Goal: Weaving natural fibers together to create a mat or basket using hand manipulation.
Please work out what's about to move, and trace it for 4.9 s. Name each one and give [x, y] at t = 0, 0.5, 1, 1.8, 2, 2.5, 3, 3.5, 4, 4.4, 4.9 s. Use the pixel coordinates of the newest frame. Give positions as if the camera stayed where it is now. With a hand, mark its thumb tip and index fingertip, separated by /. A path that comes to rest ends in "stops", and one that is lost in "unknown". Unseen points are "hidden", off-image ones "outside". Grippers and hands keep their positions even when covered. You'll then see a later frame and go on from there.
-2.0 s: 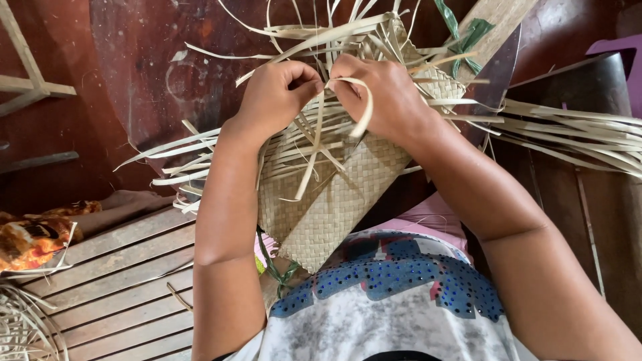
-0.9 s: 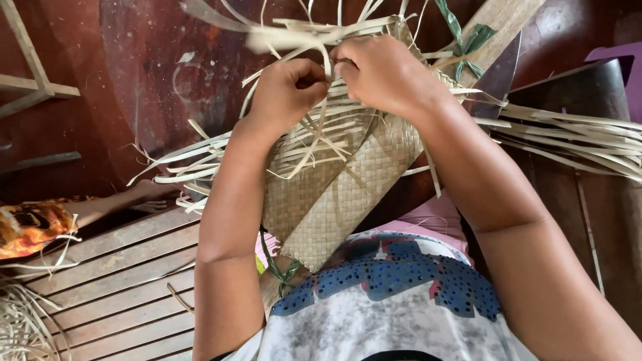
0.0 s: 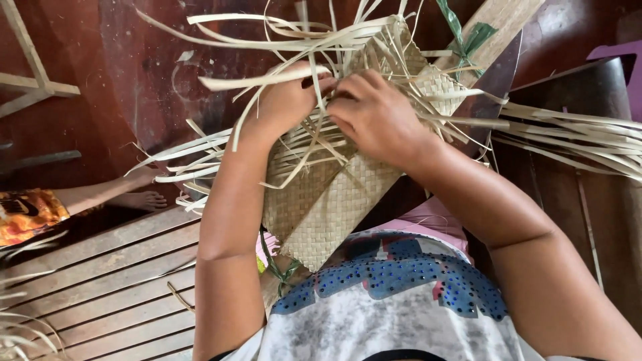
left hand: [333, 78]/[332, 82] [337, 81]/[325, 94] [335, 86]/[326, 95] [340, 90]/[334, 95] [342, 92]/[333, 96] [343, 95]/[341, 52] [332, 91]/[337, 77] [334, 89]/[322, 80] [334, 86]/[324, 101] [334, 92]/[342, 89] [332, 86]/[331, 98]
right hand: [330, 114]/[329, 113] [338, 175]/[327, 169] [340, 58]/[327, 56] [365, 65]/[357, 62] [372, 70]/[364, 70] [383, 83]/[376, 78] [355, 69]/[342, 72] [345, 77]/[341, 74] [341, 88]/[341, 90] [339, 92]/[337, 95] [340, 84]/[335, 97]

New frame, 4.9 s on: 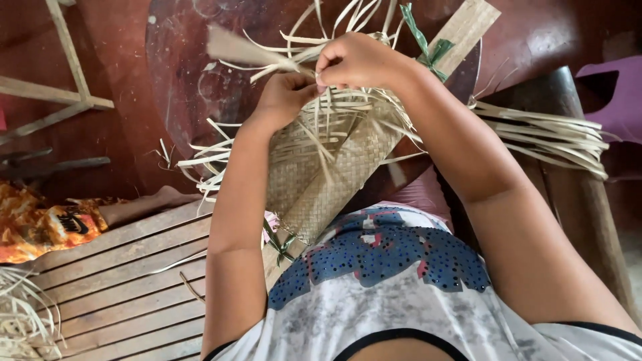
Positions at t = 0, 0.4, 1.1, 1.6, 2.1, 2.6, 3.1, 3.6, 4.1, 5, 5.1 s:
partly woven straw mat with loose fiber strips: [331, 140] [325, 136] [320, 131] [318, 134] [321, 137] stops
left hand: [324, 87]/[324, 97] [312, 87]/[313, 86] [309, 80]/[305, 90] [306, 88]/[307, 96] [302, 85]/[310, 90] [309, 86]/[313, 91] [311, 85]/[313, 93] [311, 87]/[315, 92] [310, 85]/[314, 91] [318, 87]/[319, 94] [317, 88]/[318, 94]
right hand: [326, 81]/[323, 92] [285, 100]/[280, 105] [335, 62]/[326, 61] [313, 94]/[320, 93] [318, 89]/[321, 93] [323, 83]/[324, 84] [326, 84]/[319, 84] [322, 87]/[317, 91] [318, 89]/[317, 88] [326, 76]/[324, 84] [326, 77]/[324, 85]

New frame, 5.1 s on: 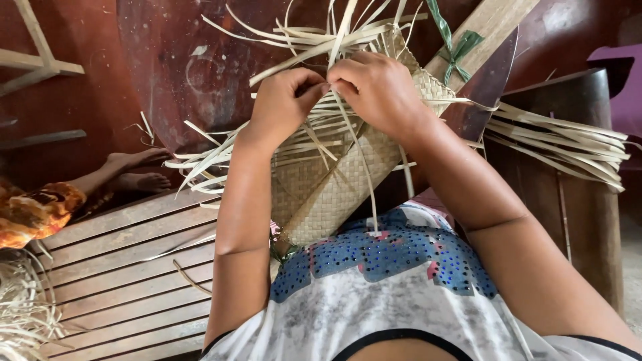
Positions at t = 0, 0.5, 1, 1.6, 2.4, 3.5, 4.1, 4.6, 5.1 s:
left hand: [327, 87]/[327, 94] [326, 86]/[329, 89] [324, 82]/[327, 81] [326, 81]/[325, 94] [330, 77]/[326, 90] [328, 78]/[331, 87] [331, 83]/[327, 87] [327, 86]/[327, 89] [330, 79]/[334, 70]
right hand: [339, 76]/[336, 85] [411, 59]/[376, 63] [349, 71]/[340, 72] [332, 67]/[332, 61] [345, 87]/[343, 87] [344, 79]/[343, 81] [342, 70]/[338, 66] [300, 2]/[317, 35] [344, 74]/[339, 70]

